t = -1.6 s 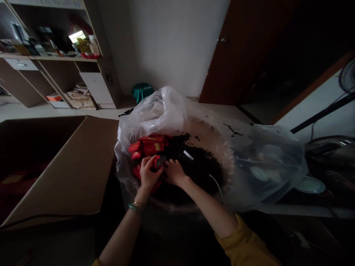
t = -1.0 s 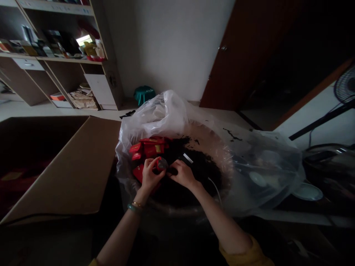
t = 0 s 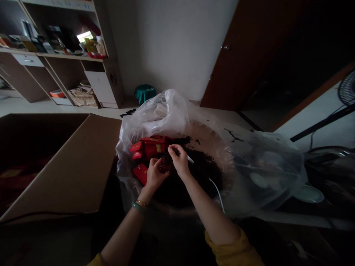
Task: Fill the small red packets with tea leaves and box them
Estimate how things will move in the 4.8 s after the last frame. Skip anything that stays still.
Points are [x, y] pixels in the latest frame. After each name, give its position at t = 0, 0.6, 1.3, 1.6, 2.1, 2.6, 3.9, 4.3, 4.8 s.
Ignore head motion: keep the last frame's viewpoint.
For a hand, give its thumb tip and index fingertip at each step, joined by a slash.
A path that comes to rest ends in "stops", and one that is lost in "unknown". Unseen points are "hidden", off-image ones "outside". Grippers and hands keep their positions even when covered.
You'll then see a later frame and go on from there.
small red tea packet: [163, 166] [164, 165] [164, 165] [166, 166] [165, 167] [165, 168] [170, 167] stops
left hand: [168, 170]/[164, 159] [168, 170]/[165, 158] [168, 169]/[163, 154] [169, 169]/[164, 154] [166, 172]/[163, 154] [169, 173]/[161, 152] [171, 174]/[169, 171] [172, 177]/[170, 174] [171, 176]/[170, 163]
right hand: [169, 147]/[169, 147] [169, 161]/[163, 156] [168, 166]/[166, 160] [169, 164]/[166, 163] [170, 163]/[164, 162] [168, 163]/[167, 165] [169, 159]/[175, 164] [171, 160]/[176, 165] [172, 155]/[177, 167]

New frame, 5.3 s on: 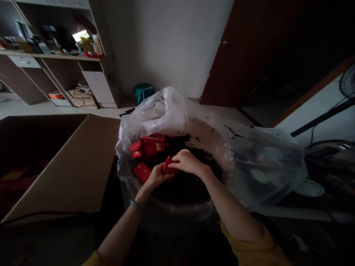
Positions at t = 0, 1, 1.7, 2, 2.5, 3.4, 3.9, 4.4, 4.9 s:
small red tea packet: [169, 167] [165, 170] [164, 169] [163, 170] [164, 174] [168, 174] [170, 180] [167, 172] [167, 173]
left hand: [175, 176]/[173, 166] [173, 171]/[168, 162] [160, 166]/[162, 166] [159, 167]/[162, 166] [157, 169]/[161, 170] [166, 169]/[168, 170] [169, 179]/[167, 176] [168, 175]/[165, 153] [167, 174]/[168, 160]
right hand: [168, 167]/[173, 169] [194, 185]/[190, 170] [169, 175]/[168, 159] [171, 171]/[168, 170] [175, 162]/[171, 159] [169, 172]/[168, 168] [171, 178]/[172, 179] [173, 171]/[172, 172] [171, 172]/[169, 171]

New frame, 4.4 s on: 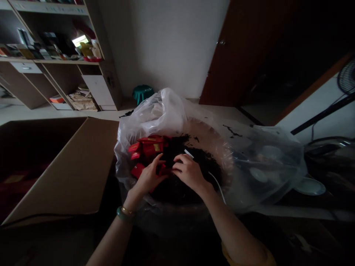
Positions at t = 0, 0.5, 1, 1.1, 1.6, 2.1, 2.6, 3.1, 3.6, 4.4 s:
small red tea packet: [165, 172] [165, 173] [167, 174] [168, 172] [168, 174] [168, 172] [169, 174] [169, 178] stops
black handheld heat sealer with white cord: [195, 160] [195, 160] [195, 160] [195, 160] [195, 160] [193, 159] [184, 158] [175, 162] stops
left hand: [166, 175]/[163, 154] [166, 175]/[166, 160] [167, 172]/[168, 169] [167, 169]/[167, 170] [174, 169]/[173, 165] [175, 169]/[174, 165] [176, 172]/[175, 169] [177, 174]/[175, 171] stops
right hand: [171, 171]/[170, 172] [169, 173]/[167, 171] [168, 171]/[165, 170] [170, 168]/[168, 163] [170, 160]/[171, 162] [188, 163]/[190, 154] [182, 164]/[181, 154] [174, 165]/[172, 161] [176, 169]/[174, 161] [177, 168]/[174, 163]

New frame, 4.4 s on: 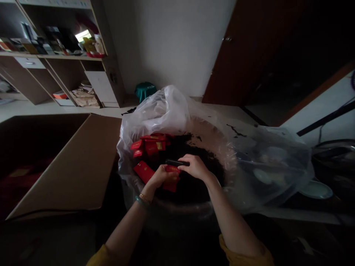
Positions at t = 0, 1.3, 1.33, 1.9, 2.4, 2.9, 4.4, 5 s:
small red tea packet: [171, 178] [173, 159] [172, 155] [154, 138] stops
small red tea packet: hidden [141, 173] [141, 173] [141, 173] [155, 170] [169, 168] stops
black handheld heat sealer with white cord: [180, 163] hidden hidden [190, 162] stops
left hand: [180, 173]/[178, 172] [155, 156]/[159, 152] [152, 156]/[155, 151] [144, 160]/[139, 155] [146, 160]/[143, 155] [163, 163]/[162, 156] [167, 162]/[168, 161] [167, 163]/[168, 161]
right hand: [179, 167]/[176, 161] [180, 149]/[180, 152] [181, 146]/[181, 149] [158, 170]/[155, 169] [154, 179]/[155, 177] [171, 164]/[168, 163] [177, 167]/[173, 157] [178, 166]/[174, 157]

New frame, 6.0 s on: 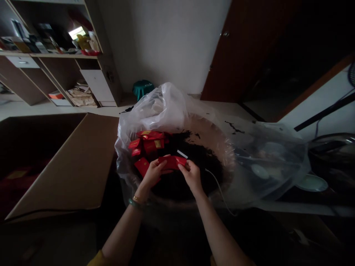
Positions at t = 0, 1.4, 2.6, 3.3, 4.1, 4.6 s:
small red tea packet: [172, 163] [170, 160] [158, 158] [156, 156] [156, 157] [163, 160]
left hand: [167, 160]/[170, 156] [162, 163]/[154, 149] [160, 161]/[157, 151] [158, 159]/[154, 150] [159, 160]/[155, 150] [168, 163]/[166, 153]
right hand: [178, 164]/[178, 163] [175, 161]/[170, 158] [162, 191]/[158, 190] [159, 175]/[158, 163] [168, 157]/[169, 155] [174, 137]/[173, 138]

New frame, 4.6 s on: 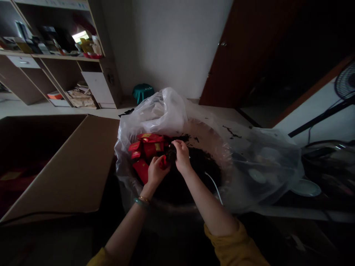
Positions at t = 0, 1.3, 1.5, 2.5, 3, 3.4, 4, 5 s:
small red tea packet: [163, 163] [163, 162] [162, 162] [158, 160] [160, 160] [161, 161] [163, 159] [171, 161]
left hand: [168, 166]/[165, 156] [167, 166]/[163, 155] [166, 165]/[163, 155] [162, 162]/[158, 152] [164, 163]/[160, 153] [164, 164]/[160, 152] [164, 162]/[163, 156] [173, 167]/[171, 164]
right hand: [175, 140]/[174, 142] [166, 158]/[164, 155] [169, 155]/[165, 154] [175, 172]/[171, 169] [170, 155]/[164, 151] [169, 161]/[166, 156] [167, 162]/[165, 153] [170, 158]/[174, 160]

